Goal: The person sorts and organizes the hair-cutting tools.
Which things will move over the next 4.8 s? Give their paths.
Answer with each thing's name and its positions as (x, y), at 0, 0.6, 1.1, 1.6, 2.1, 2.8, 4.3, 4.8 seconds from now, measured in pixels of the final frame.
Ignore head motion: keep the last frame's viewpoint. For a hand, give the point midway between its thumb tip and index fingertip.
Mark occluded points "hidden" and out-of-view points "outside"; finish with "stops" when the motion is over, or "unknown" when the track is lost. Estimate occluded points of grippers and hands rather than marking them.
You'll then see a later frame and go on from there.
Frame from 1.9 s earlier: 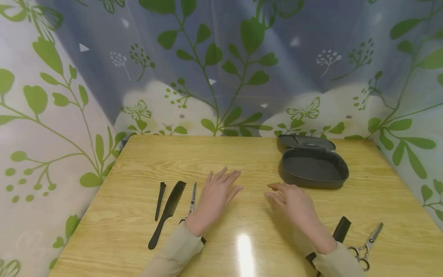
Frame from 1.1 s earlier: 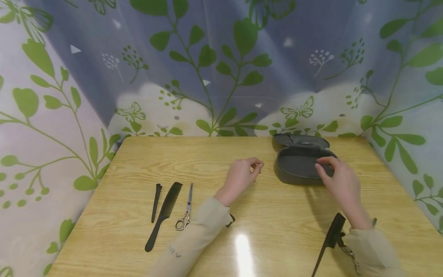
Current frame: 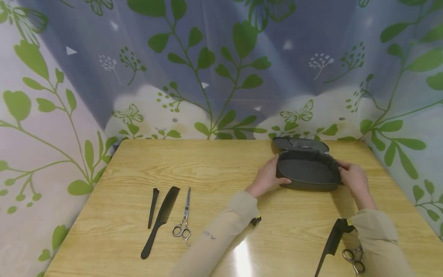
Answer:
dark gray zippered case: (307, 165) (306, 165) (296, 165) (287, 166) (275, 166) (259, 167) (241, 166) (240, 166)
left hand: (281, 165) (281, 166) (273, 167) (263, 168) (252, 168) (236, 168) (218, 168) (217, 164)
right hand: (333, 162) (329, 163) (320, 163) (311, 163) (299, 163) (283, 163) (265, 162) (264, 161)

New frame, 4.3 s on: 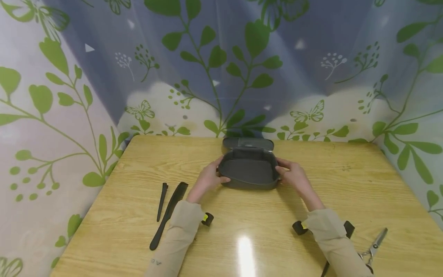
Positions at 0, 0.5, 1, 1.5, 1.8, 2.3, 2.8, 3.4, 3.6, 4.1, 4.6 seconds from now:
dark gray zippered case: (248, 164) (248, 164) (248, 165) (248, 165) (249, 165) (248, 169) (248, 170) (247, 173) (247, 175) (247, 179) (246, 182)
left hand: (226, 165) (225, 162) (223, 157) (222, 157) (223, 158) (222, 161) (222, 163) (221, 167) (221, 168) (221, 172) (220, 177)
right hand: (273, 161) (272, 161) (271, 155) (271, 156) (270, 158) (270, 161) (270, 163) (270, 166) (270, 168) (271, 172) (271, 176)

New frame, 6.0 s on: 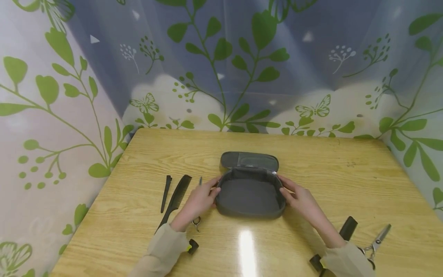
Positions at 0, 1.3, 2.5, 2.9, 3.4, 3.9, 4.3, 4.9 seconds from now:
dark gray zippered case: (250, 185) (251, 195) (251, 205) stops
silver hair-cutting scissors: (197, 215) (197, 215) (197, 215) (197, 215) (197, 215) (199, 195) (197, 192) (197, 178)
left hand: (222, 180) (222, 189) (222, 201) (222, 203) (208, 190) (199, 198) (195, 196) (199, 180)
right hand: (275, 180) (277, 190) (277, 200) (277, 202) (279, 200) (279, 201) (278, 201) (287, 183)

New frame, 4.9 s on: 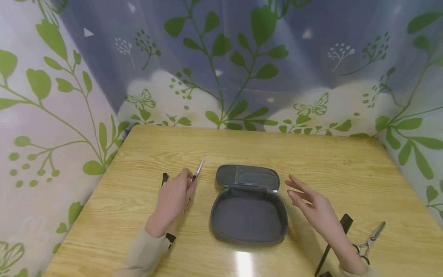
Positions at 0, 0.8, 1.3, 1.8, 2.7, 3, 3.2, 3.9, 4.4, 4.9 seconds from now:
silver hair-cutting scissors: (195, 177) (252, 190) (253, 186) (245, 180) (211, 168) (203, 175) (204, 176) (208, 179) (211, 179) (220, 179)
left hand: (197, 178) (247, 190) (234, 173) (225, 170) (192, 163) (185, 168) (185, 170) (191, 173) (196, 174) (205, 174)
right hand: (285, 181) (265, 178) (272, 173) (262, 174) (248, 171) (238, 176) (235, 176) stops

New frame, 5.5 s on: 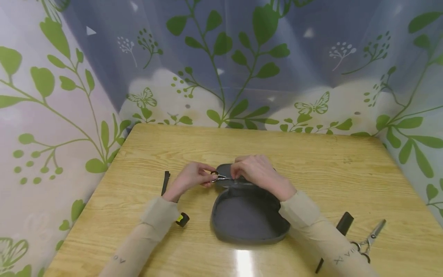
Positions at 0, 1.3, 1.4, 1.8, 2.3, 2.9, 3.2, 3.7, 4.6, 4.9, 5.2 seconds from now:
silver hair-cutting scissors: (229, 178) (231, 175) (232, 175) (231, 174) (232, 174) (237, 173) stops
silver thinning scissors: (370, 239) (370, 239) (370, 239) (370, 239) (370, 239) (370, 239) (370, 239) (370, 239) (371, 237) (367, 235) (352, 221)
left hand: (216, 172) (228, 170) (229, 170) (229, 167) (228, 168) (222, 175) (223, 181) (224, 183) (223, 183) (223, 183) (221, 176)
right hand: (234, 174) (235, 169) (236, 169) (235, 170) (238, 172) (289, 154) (329, 175) (357, 218) (363, 234) (358, 230) (345, 217)

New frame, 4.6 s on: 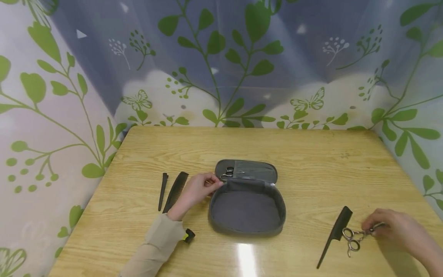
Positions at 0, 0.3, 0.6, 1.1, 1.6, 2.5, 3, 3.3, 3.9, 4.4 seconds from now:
silver thinning scissors: (369, 231) (365, 229) (349, 216) (312, 192) (275, 179) (252, 188) (239, 163) (211, 156) (205, 161) (209, 162)
left hand: (221, 182) (221, 182) (219, 176) (227, 172) (245, 172) (236, 178) (219, 157) (195, 152) (189, 154) (194, 157)
right hand: (361, 228) (356, 225) (343, 212) (309, 189) (276, 176) (253, 186) (242, 157) (243, 147) (234, 158) (234, 162)

